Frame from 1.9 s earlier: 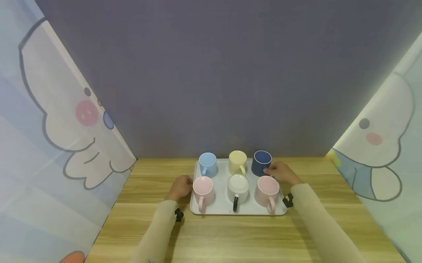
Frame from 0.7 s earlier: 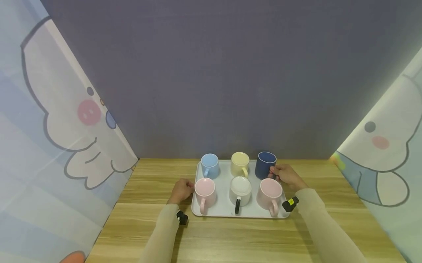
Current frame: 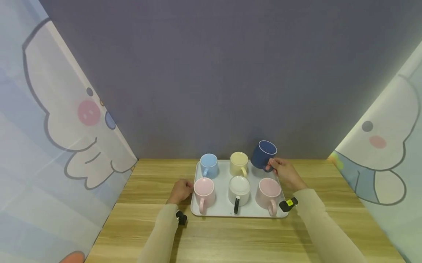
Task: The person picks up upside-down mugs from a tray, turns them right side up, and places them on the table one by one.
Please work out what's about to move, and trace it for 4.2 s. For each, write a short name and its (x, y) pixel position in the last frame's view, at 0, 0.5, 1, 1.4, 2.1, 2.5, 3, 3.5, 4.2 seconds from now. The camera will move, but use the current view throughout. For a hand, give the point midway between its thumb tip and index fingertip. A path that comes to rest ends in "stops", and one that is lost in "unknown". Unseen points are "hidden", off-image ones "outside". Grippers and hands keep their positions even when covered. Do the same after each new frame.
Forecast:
dark blue mug: (264, 155) (261, 152) (258, 152) (258, 150) (256, 150) (249, 151) (238, 153) (235, 154) (232, 153)
left hand: (191, 192) (191, 192) (191, 192) (191, 192) (197, 168) (217, 167) (227, 167) stops
right hand: (271, 165) (269, 162) (269, 162) (269, 162) (266, 163) (258, 164) (248, 167) (245, 169) (238, 172)

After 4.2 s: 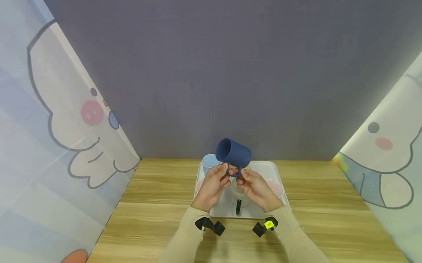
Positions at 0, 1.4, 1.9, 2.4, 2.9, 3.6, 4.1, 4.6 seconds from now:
dark blue mug: (233, 153) (186, 153) (184, 161) stops
left hand: (229, 169) (184, 166) (183, 171) (182, 176) (183, 175) (196, 172) (206, 178) (207, 177)
right hand: (239, 173) (281, 187) (289, 192) (290, 201) stops

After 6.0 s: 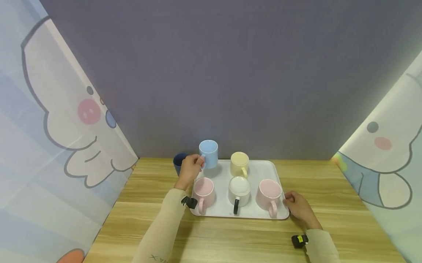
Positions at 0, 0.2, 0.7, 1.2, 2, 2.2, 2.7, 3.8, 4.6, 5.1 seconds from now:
light blue mug: (209, 154) (210, 153) (212, 150) (215, 150) (215, 151) (215, 151) (216, 153) (217, 152) (225, 154) (226, 155)
left hand: (202, 162) (203, 160) (204, 157) (206, 159) (203, 160) (203, 160) (204, 163) (207, 163) (215, 166) (216, 167)
right hand: (288, 202) (288, 202) (288, 203) (288, 203) (288, 203) (288, 203) (288, 204) (280, 173) (235, 171) (234, 168)

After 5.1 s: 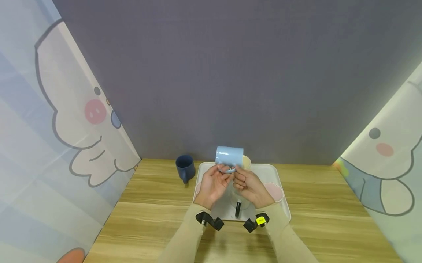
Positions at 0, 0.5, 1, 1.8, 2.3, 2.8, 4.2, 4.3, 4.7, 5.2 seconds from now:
light blue mug: (229, 157) (232, 152) (240, 151) (267, 154) (282, 158) (289, 160) (290, 165) stops
left hand: (219, 169) (224, 167) (216, 168) (191, 188) (193, 195) stops
right hand: (237, 170) (240, 166) (246, 165) (269, 163) (284, 165) (290, 166) (290, 175) (291, 175) (290, 175) (296, 178)

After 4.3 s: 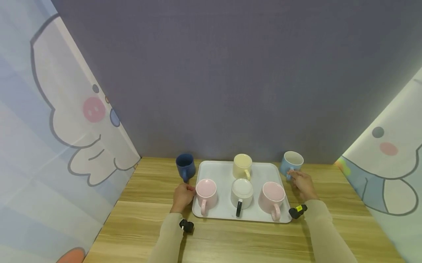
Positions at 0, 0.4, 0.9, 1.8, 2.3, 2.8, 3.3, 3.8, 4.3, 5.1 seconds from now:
large pink mug: (272, 198) (272, 198) (272, 198) (272, 198) (272, 198) (273, 196) (272, 189) (272, 173) (270, 165) (267, 162)
right hand: (292, 174) (292, 175) (297, 178) (286, 210) (276, 216) (277, 210) (276, 202) (277, 185) (276, 176) (275, 173)

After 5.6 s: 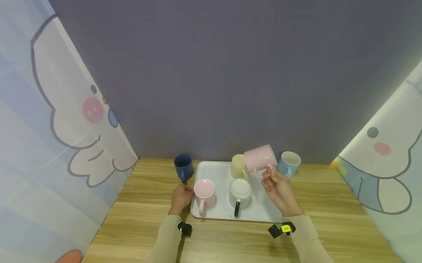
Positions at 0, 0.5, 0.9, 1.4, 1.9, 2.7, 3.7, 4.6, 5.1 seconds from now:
large pink mug: (260, 159) (259, 158) (255, 156) (251, 155) (243, 155) (237, 156) (212, 153) (159, 155) (160, 167)
left hand: (191, 196) (191, 196) (191, 196) (194, 176) (234, 172) (231, 171) (209, 168) (160, 166) (160, 175)
right hand: (274, 172) (271, 172) (268, 171) (263, 169) (254, 170) (248, 172) (270, 180) (286, 198) (285, 197)

